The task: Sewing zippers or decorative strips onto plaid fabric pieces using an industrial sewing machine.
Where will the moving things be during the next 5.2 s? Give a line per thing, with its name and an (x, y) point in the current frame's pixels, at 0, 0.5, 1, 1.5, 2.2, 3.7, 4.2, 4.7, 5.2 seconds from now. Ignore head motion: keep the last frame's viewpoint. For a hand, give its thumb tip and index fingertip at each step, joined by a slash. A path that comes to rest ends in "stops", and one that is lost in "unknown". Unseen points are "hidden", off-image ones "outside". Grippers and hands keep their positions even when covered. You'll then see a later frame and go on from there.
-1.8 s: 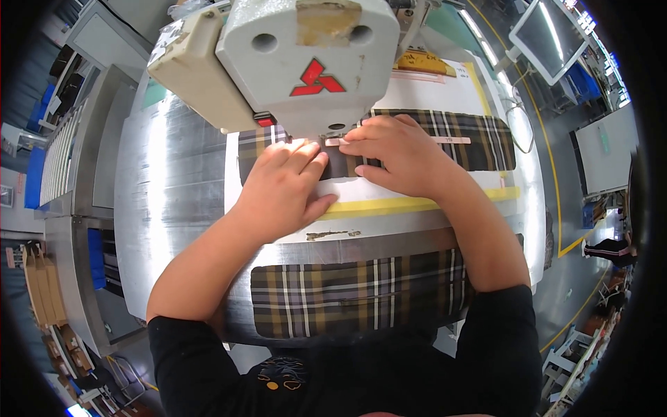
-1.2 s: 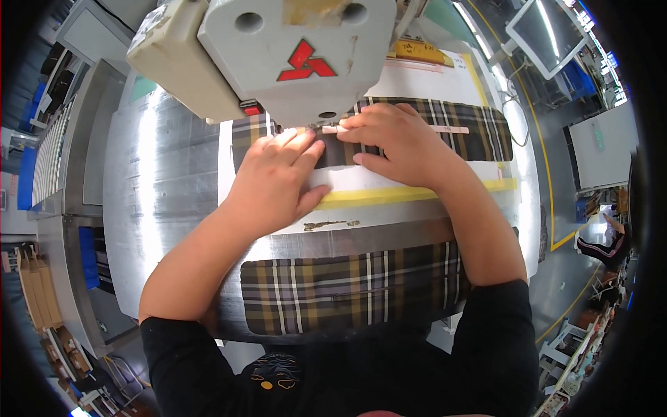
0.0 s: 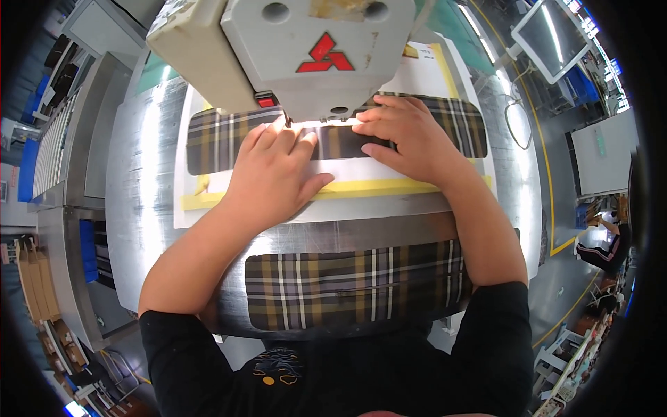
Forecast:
plaid fabric panel with slot: (331, 127) (268, 138) (252, 140) (252, 140) (253, 139) (260, 126) (337, 122) (395, 123) (387, 136)
left hand: (323, 178)/(311, 135) (324, 179)/(316, 135) (324, 182)/(312, 136) (325, 181)/(308, 135) (325, 180)/(311, 133) (330, 258)/(322, 182) (229, 178)/(223, 159) (250, 161)/(249, 150) (226, 177)/(222, 173)
right hand: (370, 148)/(362, 131) (368, 153)/(359, 135) (365, 156)/(354, 135) (361, 157)/(352, 137) (365, 156)/(353, 135) (372, 151)/(365, 125) (455, 160)/(448, 131) (497, 158)/(495, 147) (522, 164)/(523, 162)

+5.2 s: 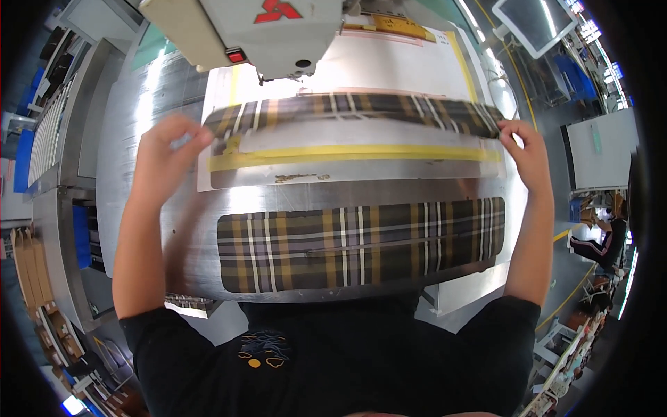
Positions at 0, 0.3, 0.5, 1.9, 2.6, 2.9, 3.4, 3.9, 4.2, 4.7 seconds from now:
plaid fabric panel with slot: (367, 107) (377, 245) (384, 246) (379, 248) stops
plaid fabric panel with slot: hidden hidden hidden hidden (518, 225) (560, 223) (428, 156) (362, 134) (359, 112) (360, 97)
left hand: (204, 140)/(201, 137) (218, 283)/(215, 274) (221, 260)/(216, 244) (195, 184)/(192, 187) (213, 193)/(215, 189) (209, 193)/(207, 186) (309, 135)/(317, 119) (219, 114)/(219, 102) (220, 88)/(217, 80) (290, 141)/(287, 95)
right hand: (505, 135)/(507, 134) (500, 248)/(502, 240) (513, 248)/(517, 233) (431, 251)/(433, 243) (507, 240)/(511, 240) (586, 215)/(585, 216) (320, 228)/(322, 213) (467, 122)/(473, 110) (473, 117)/(480, 118) (474, 99)/(475, 104)

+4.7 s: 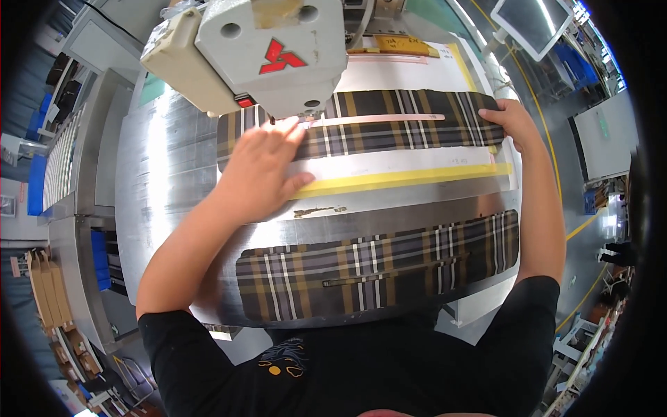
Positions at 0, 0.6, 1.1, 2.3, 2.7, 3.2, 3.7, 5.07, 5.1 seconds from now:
plaid fabric panel with slot: (370, 123) (374, 124) (383, 121) (381, 122) (385, 123) (370, 124) stops
left hand: (304, 173)/(298, 128) (306, 181)/(302, 131) (310, 178)/(306, 130) (310, 179)/(302, 131) (325, 177)/(312, 129) (329, 176)/(312, 128) (330, 177)/(313, 128) (318, 169)/(306, 130) (320, 168)/(307, 129)
right hand: (481, 112)/(483, 115) (483, 114)/(486, 117) (455, 93)/(474, 94) (454, 124)/(459, 111) (432, 111)/(446, 104) (333, 114)/(327, 87) (358, 147)/(338, 127) (350, 138)/(335, 124) (350, 136)/(336, 122)

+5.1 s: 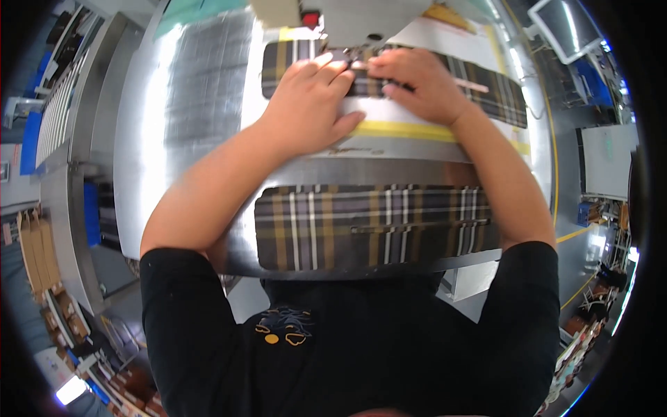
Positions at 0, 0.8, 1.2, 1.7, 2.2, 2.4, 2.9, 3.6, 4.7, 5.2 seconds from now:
plaid fabric panel with slot: (415, 79) (429, 89) (420, 82) (409, 83) (367, 83) (340, 83) (275, 90) (268, 87) (288, 72) (296, 66)
left hand: (357, 114)/(349, 74) (365, 127)/(357, 86) (356, 117)/(349, 81) (354, 118)/(340, 83) (354, 120)/(342, 81) (352, 121)/(341, 83) (347, 126)/(345, 81) (345, 122)/(335, 78) (327, 108)/(312, 84) (326, 107)/(311, 84)
right hand: (389, 89)/(376, 73) (401, 98)/(385, 80) (397, 90)/(383, 73) (400, 95)/(386, 75) (443, 96)/(434, 84) (437, 98)/(426, 85) (389, 101)/(372, 83) (384, 100)/(376, 86) (354, 88)/(345, 78) (348, 85)/(337, 73)

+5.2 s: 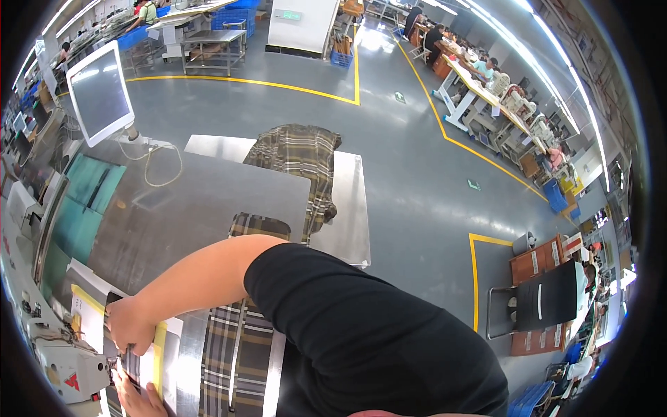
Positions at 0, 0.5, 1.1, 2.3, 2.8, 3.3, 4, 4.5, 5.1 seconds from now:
plaid fabric panel with slot: (125, 370) (119, 354) (118, 348) (140, 306) (242, 347) stops
left hand: (150, 385)/(135, 382) (149, 399)/(136, 379) outside outside outside outside outside outside outside
right hand: (138, 352)/(130, 351) (132, 341)/(119, 340) (143, 293)/(134, 284) (187, 195)/(185, 191) (300, 159)/(304, 162) (305, 267)/(297, 257) (304, 263)/(304, 259) (323, 136)/(327, 131) (173, 140)/(172, 122)

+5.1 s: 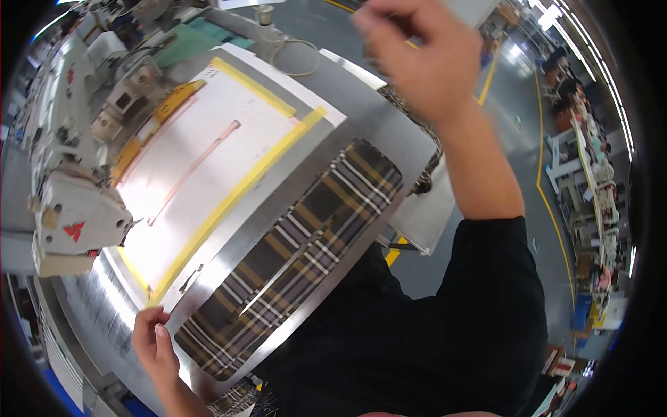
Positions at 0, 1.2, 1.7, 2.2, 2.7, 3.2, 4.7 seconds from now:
plaid fabric panel with slot: hidden (199, 216) (188, 188) (192, 180) (199, 174) (196, 176) (182, 191)
left hand: (158, 323)/(160, 312) (113, 256)/(114, 257) (108, 249)/(103, 248) (177, 259)/(151, 227) (179, 257)/(155, 224) (178, 259)/(155, 227) (180, 246)/(152, 223)
right hand: (360, 32)/(367, 16) (280, 130)/(275, 115) (262, 96)/(271, 92) (268, 87)/(273, 85) (280, 81)/(285, 65) (248, 119)/(259, 102) (208, 148)/(212, 135)

